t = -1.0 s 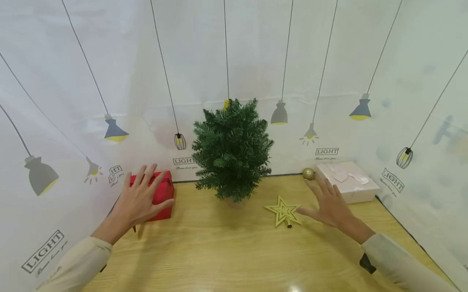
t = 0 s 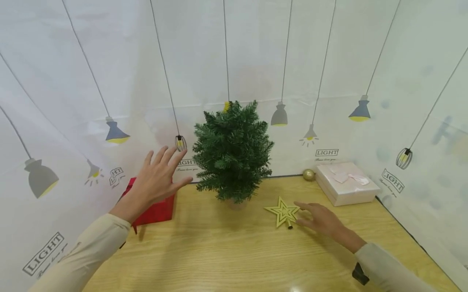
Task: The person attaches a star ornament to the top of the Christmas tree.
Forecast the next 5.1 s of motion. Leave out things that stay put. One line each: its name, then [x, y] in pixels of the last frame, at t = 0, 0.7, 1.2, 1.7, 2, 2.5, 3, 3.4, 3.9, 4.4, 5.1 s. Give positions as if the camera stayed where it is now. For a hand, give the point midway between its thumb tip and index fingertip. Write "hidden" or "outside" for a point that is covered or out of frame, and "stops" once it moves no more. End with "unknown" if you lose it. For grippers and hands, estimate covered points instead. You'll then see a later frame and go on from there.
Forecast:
gold star tree topper: [283, 213] [283, 213] [282, 214] [281, 215] [280, 215] [283, 214] [283, 218] [284, 220] [284, 220] [284, 213] [296, 193]
left hand: [193, 163] [195, 149] [198, 137] [204, 125] [207, 122] [210, 120] [210, 122] stops
right hand: [293, 209] [291, 213] [292, 214] [291, 213] [291, 213] [292, 208] [293, 209] [295, 214] [294, 210] [294, 203] [306, 186]

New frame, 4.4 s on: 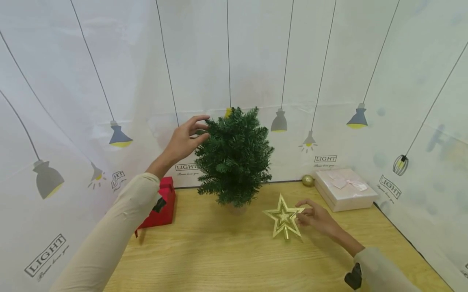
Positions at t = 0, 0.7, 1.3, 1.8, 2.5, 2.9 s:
gold star tree topper: [284, 217] [296, 197] [308, 161] [304, 132] [293, 108] [283, 98]
right hand: [294, 207] [306, 191] [318, 159] [316, 131] [306, 108] [296, 98]

